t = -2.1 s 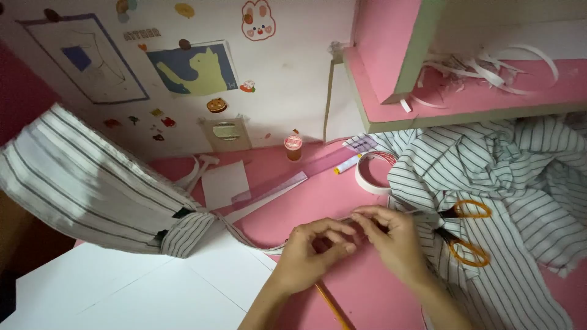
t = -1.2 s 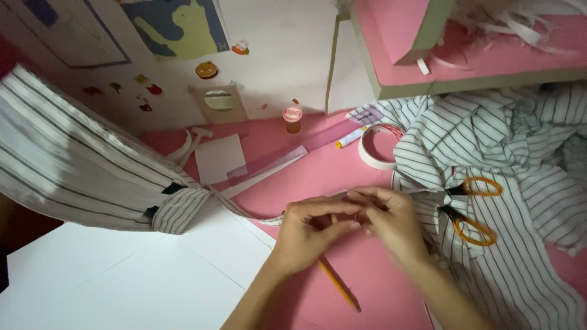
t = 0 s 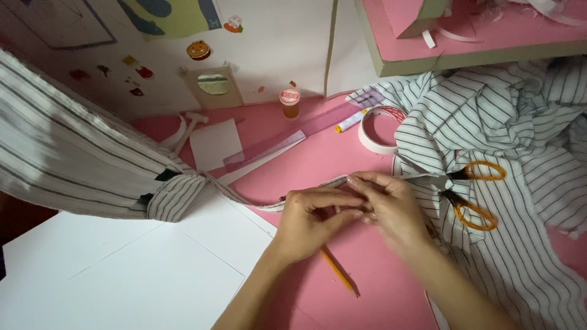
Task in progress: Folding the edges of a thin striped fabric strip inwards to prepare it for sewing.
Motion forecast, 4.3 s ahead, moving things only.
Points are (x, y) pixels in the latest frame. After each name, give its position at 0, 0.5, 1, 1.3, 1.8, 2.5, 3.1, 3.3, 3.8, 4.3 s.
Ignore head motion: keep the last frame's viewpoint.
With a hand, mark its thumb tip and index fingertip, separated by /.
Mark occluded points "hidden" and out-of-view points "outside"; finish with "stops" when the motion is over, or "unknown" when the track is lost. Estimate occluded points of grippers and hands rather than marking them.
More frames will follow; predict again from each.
left hand: (360, 215)/(364, 203) (329, 182)/(332, 171) (344, 191)/(355, 180) (345, 191)/(357, 184) (347, 194)/(356, 188) (346, 194)/(357, 188) (344, 192)/(357, 186) stops
right hand: (349, 178)/(348, 178) (365, 182)/(359, 175) (356, 195)/(358, 198) (355, 195)/(356, 199) (357, 198)/(356, 204) (355, 200)/(355, 205) (353, 195)/(349, 195) (354, 195)/(350, 193) (355, 193)/(355, 190) (351, 194)/(353, 179)

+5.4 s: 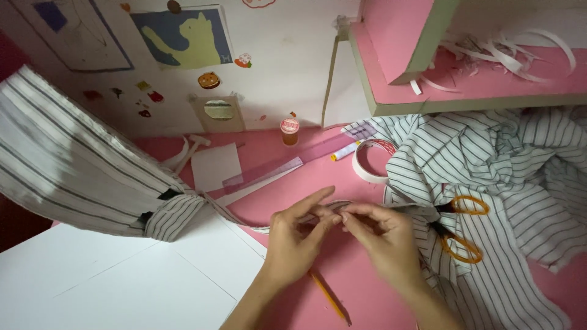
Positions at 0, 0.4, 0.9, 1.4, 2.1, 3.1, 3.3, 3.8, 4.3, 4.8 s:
sewing needle with thread: (339, 215) (338, 217) (347, 217) hidden hidden (352, 197) (358, 197) (375, 196) (404, 203) hidden
left hand: (333, 216)/(335, 187) (337, 221)/(318, 197) (337, 227)/(329, 204) (332, 225)/(323, 194) (327, 220)/(320, 191) (343, 230)/(343, 202) (360, 245)/(365, 227) (351, 239)/(353, 230) (346, 235)/(354, 237) (311, 257)/(314, 254)
right hand: (344, 219)/(342, 209) (344, 218)/(339, 211) (357, 208)/(354, 204) (373, 194)/(372, 193) (370, 210)/(345, 203) (350, 207)/(344, 205) (349, 214)/(345, 213) (361, 208)/(357, 213) (376, 199)/(381, 209) (569, 230)/outside

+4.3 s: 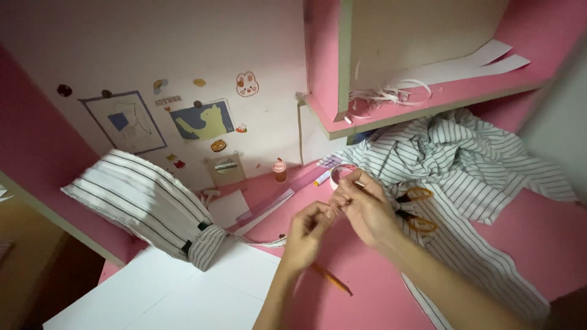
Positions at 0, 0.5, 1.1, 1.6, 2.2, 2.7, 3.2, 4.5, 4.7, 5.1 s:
thin striped fabric strip: (279, 242) (279, 242) (279, 242) (279, 242) (305, 255) (271, 278) (285, 267) (283, 262) stops
sewing needle with thread: (358, 182) hidden hidden hidden hidden (342, 218) hidden hidden hidden (345, 219)
left hand: (331, 216)/(337, 216) (312, 226)/(313, 225) (234, 296)/(235, 303) (340, 228)/(331, 216) (372, 208)/(371, 216) (337, 220)/(332, 216) (344, 224)/(347, 220) (338, 224)/(342, 220) stops
right hand: (341, 182)/(345, 187) (452, 177)/(461, 177) (509, 198)/(509, 186) (495, 220)/(492, 216) (472, 212)/(471, 213) (346, 219)/(339, 220) (348, 229)/(339, 230) (354, 229)/(341, 221) stops

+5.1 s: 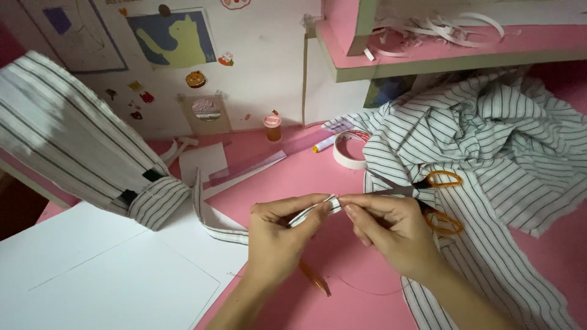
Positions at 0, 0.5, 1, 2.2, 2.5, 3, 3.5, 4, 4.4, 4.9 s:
thin striped fabric strip: (242, 237) (236, 243) (255, 241) (252, 237) (246, 235) (254, 230) (258, 259) (257, 263) (248, 267) (234, 266)
sewing needle with thread: (338, 197) (339, 199) hidden hidden hidden hidden (342, 202) (346, 209) (346, 203) (338, 208)
left hand: (328, 204)/(335, 198) (330, 206)/(332, 198) (329, 203)/(333, 200) (325, 230)/(337, 212) (322, 232)/(334, 219) (323, 229)/(333, 217) (335, 214)/(348, 222) (340, 221)/(344, 213) (334, 222)/(337, 215) (333, 220)/(336, 216)
right hand: (350, 212)/(335, 198) (349, 214)/(335, 199) (346, 211)/(332, 196) (345, 214)/(337, 195) (348, 217)/(340, 213) (349, 215)/(343, 212) (378, 177)/(345, 194) (345, 205)/(340, 212) (350, 194)/(348, 196) (351, 193)/(347, 194)

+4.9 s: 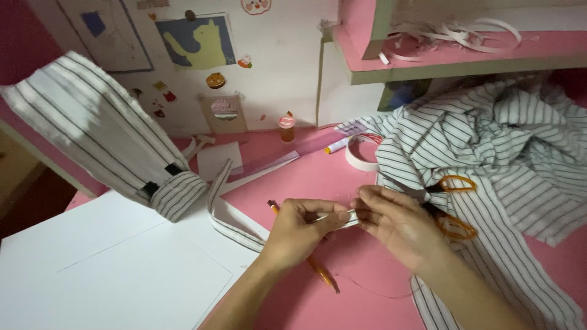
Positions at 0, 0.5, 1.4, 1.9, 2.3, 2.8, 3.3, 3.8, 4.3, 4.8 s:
sewing needle with thread: (350, 207) (343, 212) (345, 199) (354, 194) hidden hidden hidden hidden hidden hidden
left hand: (344, 218)/(347, 215) (324, 214)/(336, 213) (329, 205)/(333, 199) (339, 203)/(341, 191) (348, 204)/(356, 197) (336, 200)/(342, 195) (335, 198)/(342, 192) (334, 200)/(339, 191) stops
right hand: (363, 193)/(359, 194) (349, 224)/(344, 213) (351, 206)/(344, 208) (363, 196)/(354, 194) (365, 204)/(356, 202) (358, 212)/(344, 201) (359, 211)/(343, 195) (358, 210)/(342, 195) (357, 213)/(342, 192) (353, 216)/(340, 190)

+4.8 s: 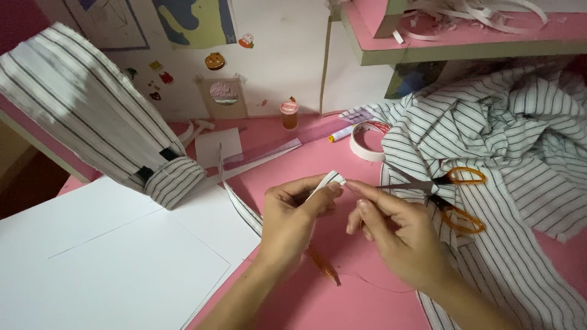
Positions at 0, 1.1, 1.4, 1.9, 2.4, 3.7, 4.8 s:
thin striped fabric strip: (256, 225) (257, 225) (257, 227) (259, 222) (259, 219) (267, 247) (257, 245)
sewing needle with thread: hidden hidden hidden (357, 192) (357, 192) (439, 141) (461, 141)
left hand: (338, 186)/(343, 179) (338, 186)/(347, 182) (340, 189)/(347, 182) (341, 206)/(355, 202) (327, 202)/(352, 207) (318, 187)/(326, 191) (308, 184)/(315, 181)
right hand: (360, 207)/(347, 179) (363, 200)/(347, 181) (365, 199)/(349, 181) (366, 200)/(356, 192) (365, 201)/(357, 198) (444, 136)/(442, 147) (465, 145)/(468, 158)

